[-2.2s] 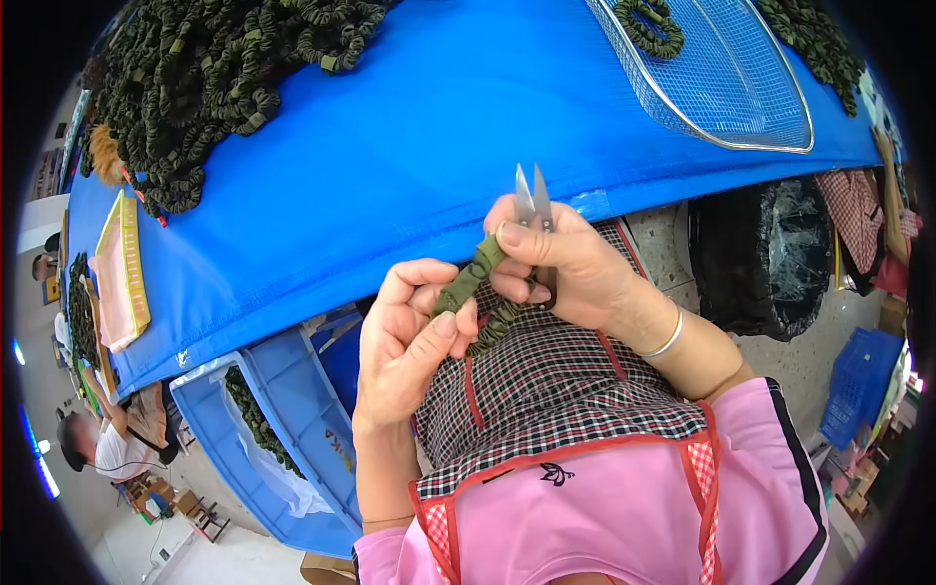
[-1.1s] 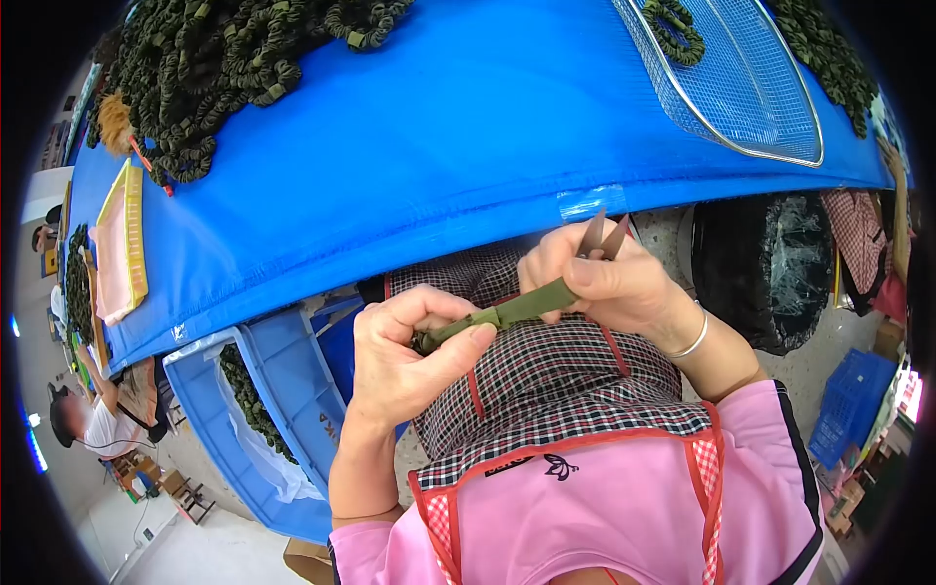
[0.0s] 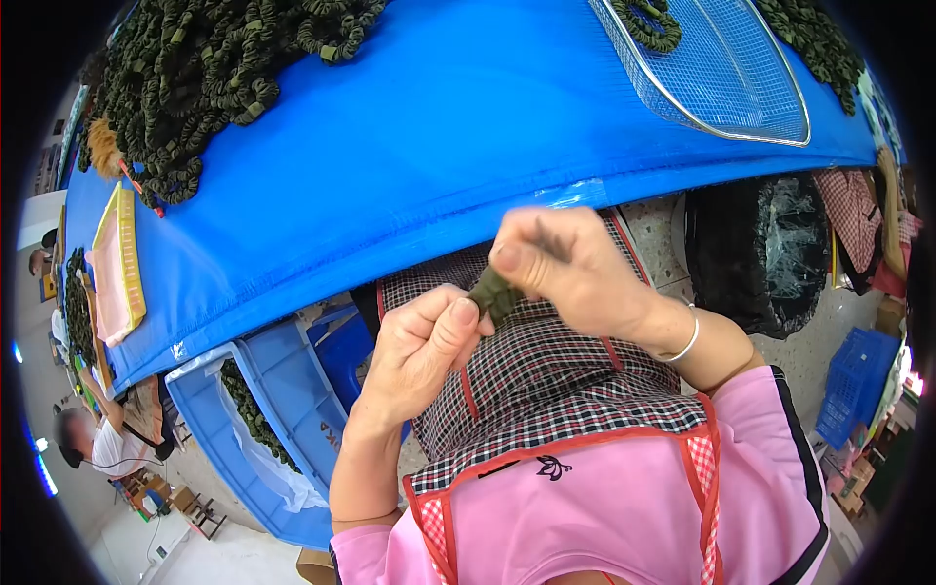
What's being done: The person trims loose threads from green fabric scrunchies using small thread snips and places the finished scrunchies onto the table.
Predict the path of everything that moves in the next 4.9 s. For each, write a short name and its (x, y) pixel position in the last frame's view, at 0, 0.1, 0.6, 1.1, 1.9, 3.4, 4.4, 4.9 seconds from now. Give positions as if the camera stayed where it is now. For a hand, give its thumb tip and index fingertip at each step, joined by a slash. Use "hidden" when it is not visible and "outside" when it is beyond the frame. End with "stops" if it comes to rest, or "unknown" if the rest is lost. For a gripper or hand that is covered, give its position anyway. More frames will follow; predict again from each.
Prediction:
small thread snips: (550, 243) (569, 232) (549, 237) (529, 243) (521, 281) (522, 238) (515, 237) (511, 239)
green fabric scrunchie: (494, 294) (497, 284) (486, 289) (476, 301) (467, 268) (478, 292) (483, 303) (484, 308)
left hand: (468, 301)/(487, 328) (466, 299)/(490, 328) (439, 274)/(466, 306) (447, 293)/(473, 293) (434, 260)/(459, 258) (460, 295)/(444, 277) (435, 289)/(451, 289) (444, 295)/(472, 308)
right hand: (492, 257)/(510, 285) (503, 235)/(523, 269) (465, 286)/(484, 295) (475, 244)/(503, 292) (490, 274)/(490, 249) (485, 271)/(490, 264) (480, 253)/(475, 242) (470, 252)/(467, 245)

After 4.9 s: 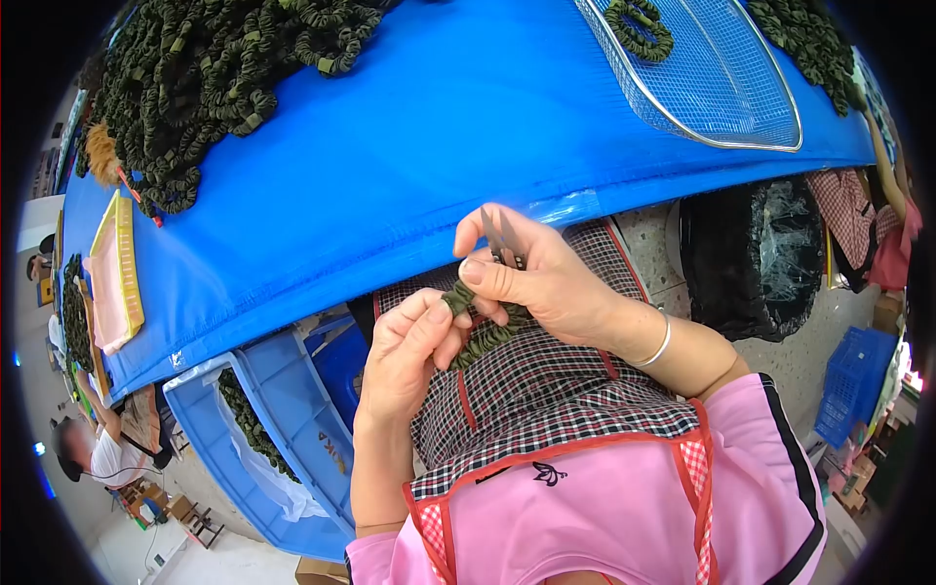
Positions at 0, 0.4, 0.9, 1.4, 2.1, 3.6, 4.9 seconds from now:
small thread snips: (505, 250) (512, 289) (491, 282) (509, 273) (522, 248) (489, 140) (456, 178)
green fabric scrunchie: (480, 317) (467, 293) (472, 292) (478, 290) (487, 308) hidden hidden
left hand: (440, 306)/(468, 317) (425, 283)/(453, 266) (431, 281)/(450, 268) (446, 279)/(466, 271) (429, 297)/(452, 294) (255, 129)/(242, 122) (394, 239)/(361, 202)
right hand: (465, 263)/(463, 256) (473, 308)/(492, 260) (480, 299)/(493, 266) (488, 291)/(504, 253) (493, 266)/(502, 286) (479, 139)/(478, 128) (399, 213)/(406, 170)

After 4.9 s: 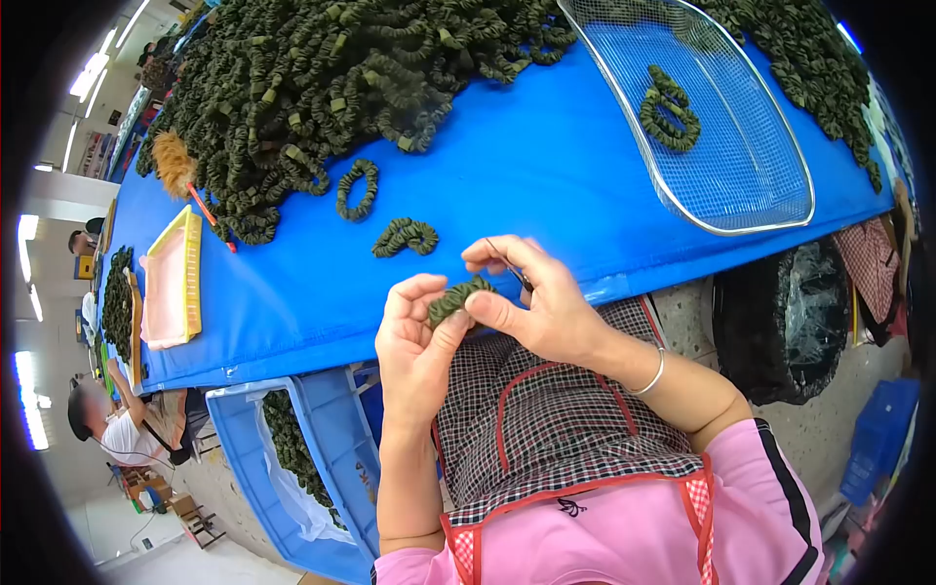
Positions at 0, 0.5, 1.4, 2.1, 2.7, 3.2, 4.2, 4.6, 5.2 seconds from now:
small thread snips: (515, 269) (546, 301) (555, 333) (562, 315) (553, 310) (552, 299) (570, 299) (544, 314) (583, 220)
green fabric scrunchie: (459, 300) (483, 336) (492, 379) (510, 371) (504, 368) (514, 361) (511, 354) (485, 354) (297, 466)
left hand: (464, 310)/(440, 277) (495, 340)/(476, 318) (501, 375)/(502, 362) (497, 361)/(497, 369) (482, 366)/(494, 371) (478, 346)/(501, 358) (485, 349)/(500, 335) (452, 370)/(461, 361) (395, 279)/(392, 264)
right hand: (472, 293)/(477, 258) (512, 320)/(512, 316) (520, 358)/(519, 332) (530, 337)/(531, 317) (521, 335)/(518, 316) (521, 298)/(523, 311) (526, 318)/(521, 315) (503, 342)/(495, 329) (554, 216)/(559, 215)

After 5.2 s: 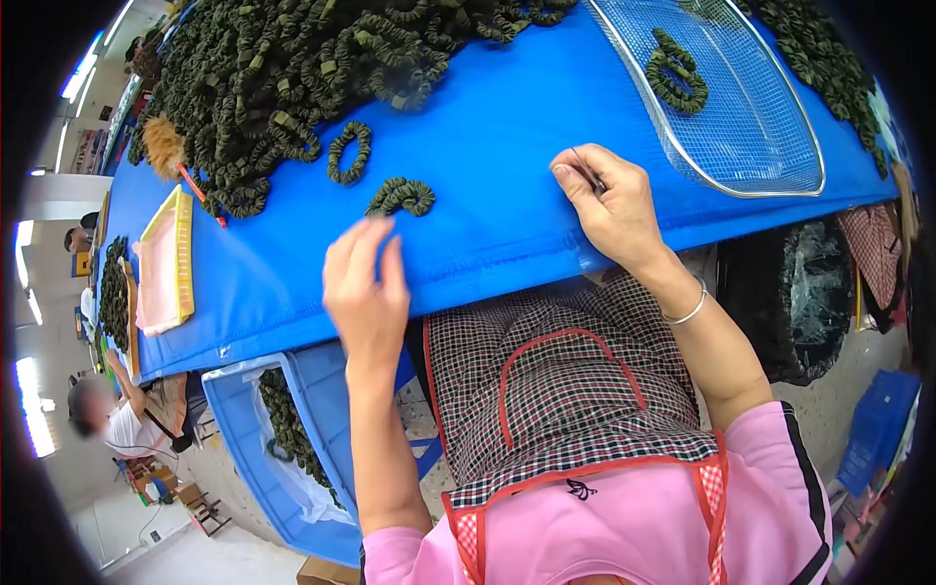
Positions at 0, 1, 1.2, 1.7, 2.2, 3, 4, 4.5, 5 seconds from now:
small thread snips: (591, 175) (556, 256) (543, 276) (561, 261) (572, 266) (574, 294) (572, 280) (523, 322) (517, 315)
green fabric scrunchie: (401, 196) (508, 305) (525, 309) (504, 321) (510, 320) (517, 326) (492, 320) (484, 295) (489, 295)
left hand: (389, 240)/(385, 223) (493, 326)/(488, 262) (492, 292)/(495, 298) (437, 284)/(462, 292) (493, 311)/(487, 305) (516, 338)/(477, 323) (478, 334)/(465, 352) (485, 336)/(483, 331) (492, 329)/(492, 330)
right hand: (560, 170)/(566, 170) (523, 273)/(520, 269) (507, 302)/(508, 301) (524, 272)/(524, 288) (543, 269)/(542, 287) (528, 325)/(523, 314) (525, 306)/(523, 262) (520, 337)/(550, 320) (522, 327)/(546, 314)

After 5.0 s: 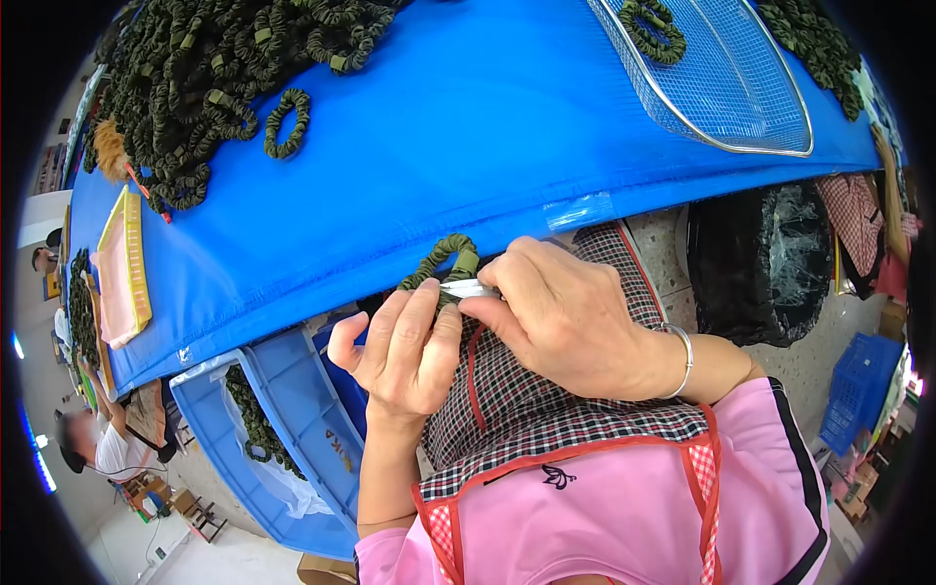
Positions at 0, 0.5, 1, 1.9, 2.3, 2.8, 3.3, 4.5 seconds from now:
small thread snips: (477, 290) (512, 239) (509, 232) (542, 227) (513, 262) (540, 284) (560, 238) (535, 250)
green fabric scrunchie: (445, 266) (447, 268) (480, 303) (495, 303) (463, 321) (462, 321) (497, 305) (476, 297)
left hand: (449, 307)/(448, 309) (432, 296)/(431, 306) (409, 303)/(418, 294) (458, 309)/(455, 281) (489, 310)/(466, 284) (475, 325)/(461, 308) (485, 321)/(470, 303) (461, 303)/(463, 288)
right hand: (484, 303)/(511, 287) (486, 260)/(503, 217) (485, 232)/(496, 283) (507, 231)/(503, 244) (473, 283)/(478, 270) (498, 307)/(486, 268) (528, 245)/(526, 282) (487, 261)/(488, 268)

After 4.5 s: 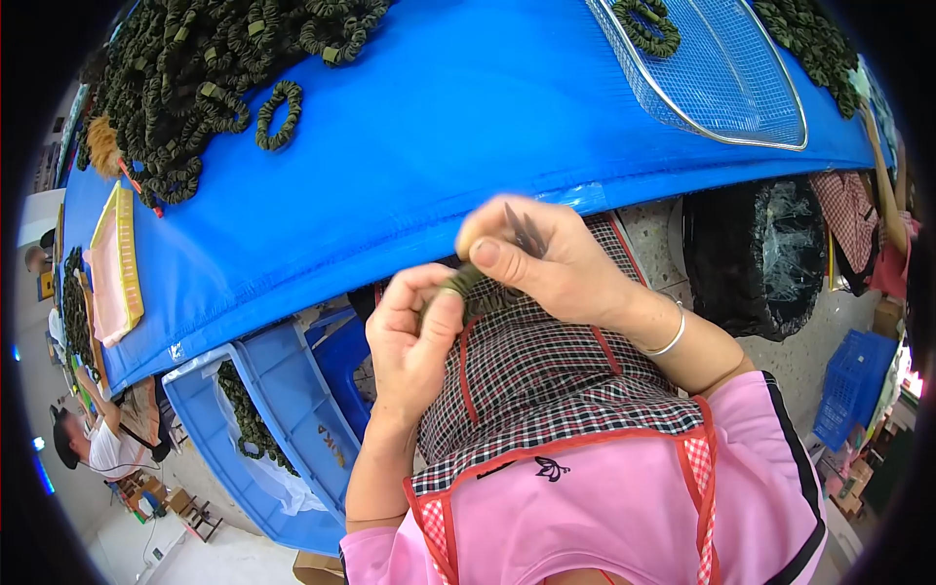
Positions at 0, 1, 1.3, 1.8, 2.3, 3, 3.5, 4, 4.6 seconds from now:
small thread snips: (526, 238) hidden hidden (524, 178) (535, 185) (530, 208) (525, 225) (516, 267) (513, 224)
green fabric scrunchie: (468, 288) (511, 244) (679, 35) (672, 69) stops
green fabric scrunchie: (278, 116) (278, 116) (278, 116) (447, 224) (458, 234) (456, 282) (463, 282) (431, 283) (454, 291)
left hand: (452, 293)/(454, 277) (502, 299)/(524, 287) (311, 123)/(284, 107) (415, 242)/(434, 187) (427, 252)/(389, 218) (421, 276)/(439, 244) (454, 279)/(447, 281) (381, 256)/(379, 245) (438, 280)/(431, 256)
right hand: (478, 249)/(479, 256) (530, 219)/(524, 198) (748, 2)/outside (469, 185)/(452, 168) (480, 191)/(484, 220) (472, 237)/(488, 268) (487, 237)/(495, 263) (462, 296)/(459, 281) (466, 231)/(464, 214)

